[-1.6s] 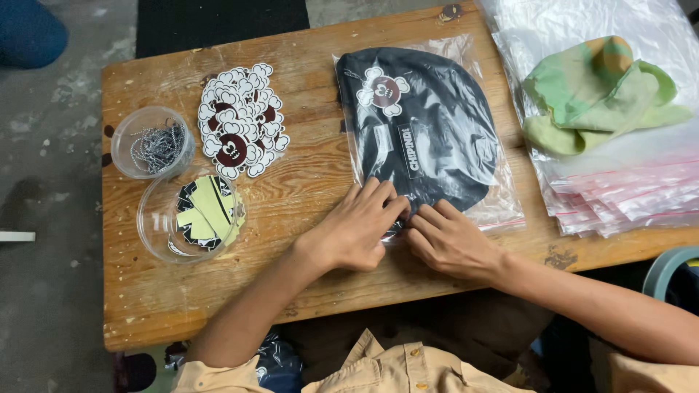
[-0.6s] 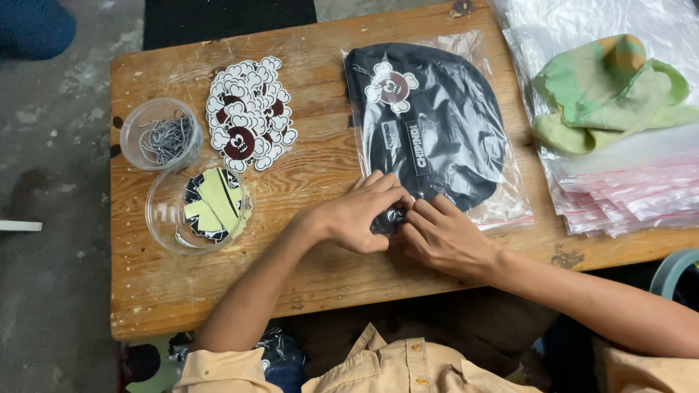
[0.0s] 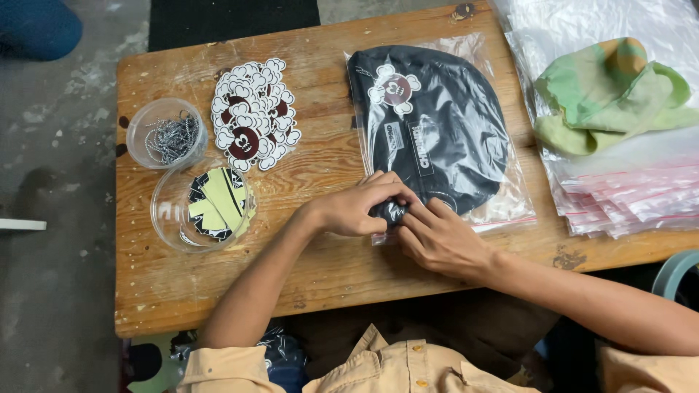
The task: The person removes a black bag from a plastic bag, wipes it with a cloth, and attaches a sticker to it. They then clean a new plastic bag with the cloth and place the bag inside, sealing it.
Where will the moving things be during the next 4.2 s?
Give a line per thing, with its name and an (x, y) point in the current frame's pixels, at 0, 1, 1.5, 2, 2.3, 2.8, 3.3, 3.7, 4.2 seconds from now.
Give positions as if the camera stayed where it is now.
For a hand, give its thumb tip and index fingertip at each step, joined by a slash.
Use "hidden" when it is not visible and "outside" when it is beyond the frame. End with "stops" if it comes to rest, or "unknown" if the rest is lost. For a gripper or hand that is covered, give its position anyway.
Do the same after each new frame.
black pouch in clear zip bag with skull sticker: (435, 135) (423, 153) (425, 163) (473, 189) (457, 201) (422, 201) (418, 203) stops
left hand: (379, 229)/(413, 206) (409, 226)/(388, 217) (430, 227)/(420, 201) (465, 226)/(471, 184) (467, 222)/(468, 198) (383, 195)/(389, 181) (435, 186)/(447, 142) (437, 192)/(447, 143) (429, 192)/(442, 148)
right hand: (394, 238)/(411, 236) (423, 166)/(440, 160) (425, 79)/(438, 71) (543, 134)/(578, 132) (519, 147)/(483, 156) (422, 231)/(458, 162) (417, 228)/(445, 170) (408, 244)/(445, 170) (409, 245)/(439, 176)

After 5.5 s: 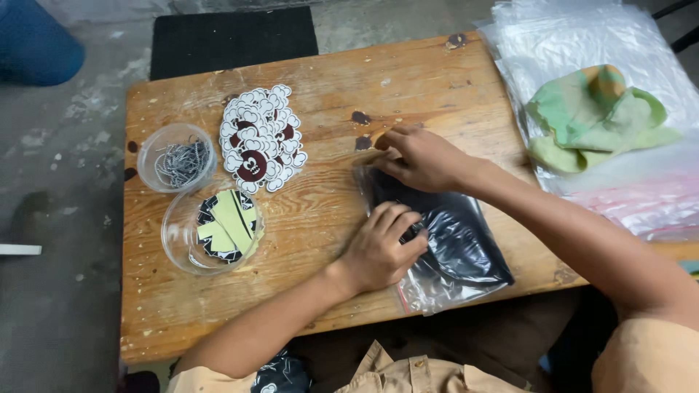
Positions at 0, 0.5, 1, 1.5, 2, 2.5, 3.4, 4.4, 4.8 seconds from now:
black pouch in clear zip bag with skull sticker: (437, 235) (434, 228) (437, 230) (437, 231) (437, 231) (440, 233) (391, 281) outside hidden
left hand: (427, 249)/(426, 236) (422, 245)/(424, 235) (427, 246)/(425, 234) (429, 249)/(428, 235) (428, 248)/(427, 234) (390, 211)/(367, 186) (295, 297)/(267, 268) outside (605, 333)/(604, 328)
right hand: (377, 161)/(381, 150) (361, 170)/(368, 173) (360, 172)/(373, 173) (367, 183)/(374, 180) (369, 163)/(377, 167) (400, 225)/(432, 161) (473, 222)/(464, 207) (457, 292)/(441, 276) outside

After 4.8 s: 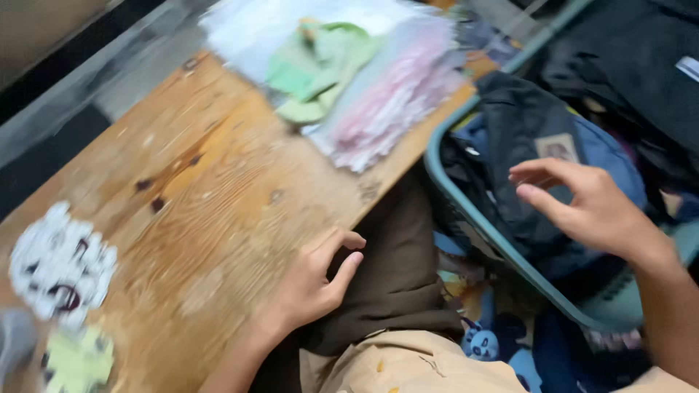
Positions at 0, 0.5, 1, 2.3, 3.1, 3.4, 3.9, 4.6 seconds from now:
black pouch with white label: (639, 76) (639, 76) (648, 68) (246, 214) (240, 220) (241, 224) (245, 220) (246, 213)
green cloth: (319, 68) (319, 68) (319, 68) (319, 68) (319, 68) (303, 64) (270, 91) (262, 208)
left hand: (359, 255)/(361, 249) (538, 131)/(538, 134) (567, 37)/(545, 30) (171, 225)/(135, 222) (208, 246)/(198, 262) (206, 243)/(205, 260) (203, 241)/(203, 259) (201, 245)/(201, 251)
right hand: (524, 191)/(512, 178) outside outside (299, 264)/(291, 208) (262, 244)/(257, 222) (270, 106)/(267, 60) (256, 91)/(242, 68) (272, 248)/(246, 245)

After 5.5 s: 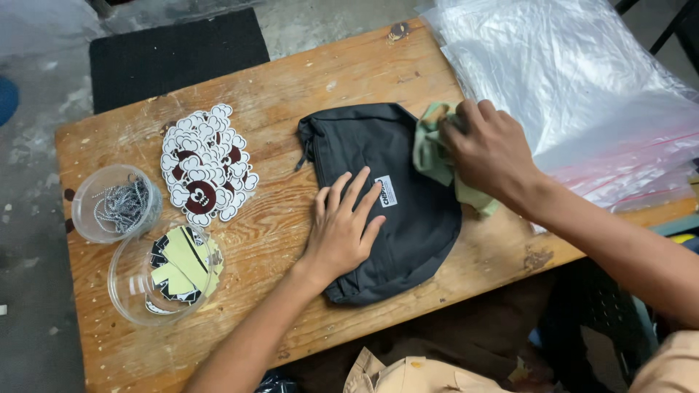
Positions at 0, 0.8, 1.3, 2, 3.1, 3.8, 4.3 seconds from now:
green cloth: (442, 153) (381, 130) (435, 268) (400, 233) (406, 229) (381, 110) (504, 207)
left hand: (384, 217)/(380, 186) (376, 212)/(370, 174) (376, 212)/(370, 176) (351, 215)/(354, 167) (365, 217)/(365, 172) (363, 206)/(360, 187) (385, 200)/(389, 195)
right hand: (452, 139)/(452, 130) (387, 142)/(382, 133) (443, 297)/(437, 279) (383, 214)/(371, 202) (396, 216)/(386, 196) (373, 78)/(364, 55) (540, 175)/(521, 171)

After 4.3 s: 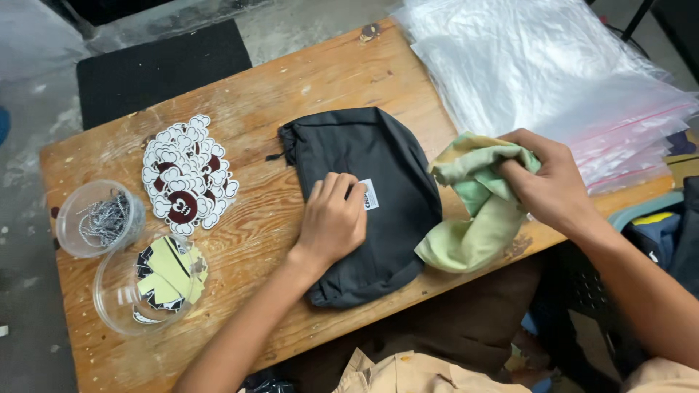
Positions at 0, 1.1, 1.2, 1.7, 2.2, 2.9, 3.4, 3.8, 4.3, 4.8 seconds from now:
green cloth: (478, 196) (453, 310) (474, 280) (486, 296) (407, 183) (356, 176) (361, 164) (396, 155) (389, 209) (401, 144)
left hand: (359, 197)/(362, 192) (411, 158)/(407, 175) (412, 159)/(409, 176) (432, 182)/(421, 182) (342, 204)/(331, 172) (313, 202)/(311, 164) (328, 200)/(319, 179) (342, 207)/(331, 168) (341, 212)/(335, 168) (338, 212)/(333, 170)
right hand: (506, 163)/(488, 160) (470, 304)/(440, 305) (474, 262)/(442, 242) (493, 282)/(476, 279) (387, 160)/(375, 146) (349, 215)/(345, 209) (377, 166)/(353, 134) (417, 163)/(417, 153) (407, 216)/(394, 191) (410, 146)/(398, 128)

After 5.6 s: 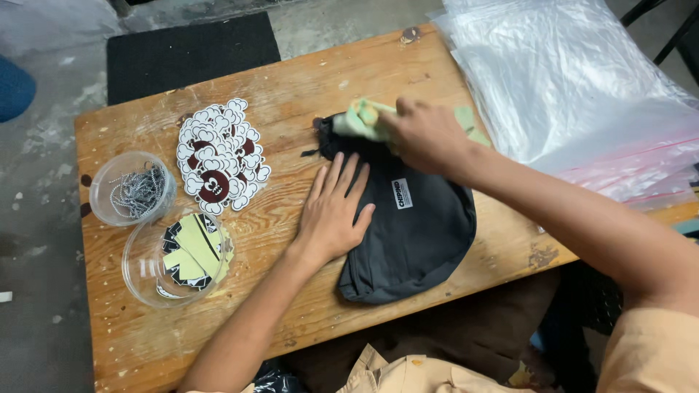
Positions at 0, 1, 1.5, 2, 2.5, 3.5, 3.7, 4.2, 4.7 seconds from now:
green cloth: (382, 122) (388, 142) (434, 294) (386, 205) (387, 151) (513, 282) (505, 213) (500, 72) (453, 211)
left hand: (374, 205)/(368, 166) (373, 204)/(367, 165) (365, 202)/(366, 164) (357, 206)/(352, 157) (349, 192)/(350, 161) (353, 193)/(354, 158) (368, 196)/(376, 168) (393, 222)/(392, 176) (388, 220)/(391, 178)
right hand: (396, 145)/(390, 124) (384, 158)/(375, 135) (425, 279)/(400, 263) (377, 236)/(370, 221) (390, 160)/(383, 133) (548, 281)/(543, 298) (532, 245)/(521, 207) (497, 50)/(501, 27) (491, 263)/(438, 218)

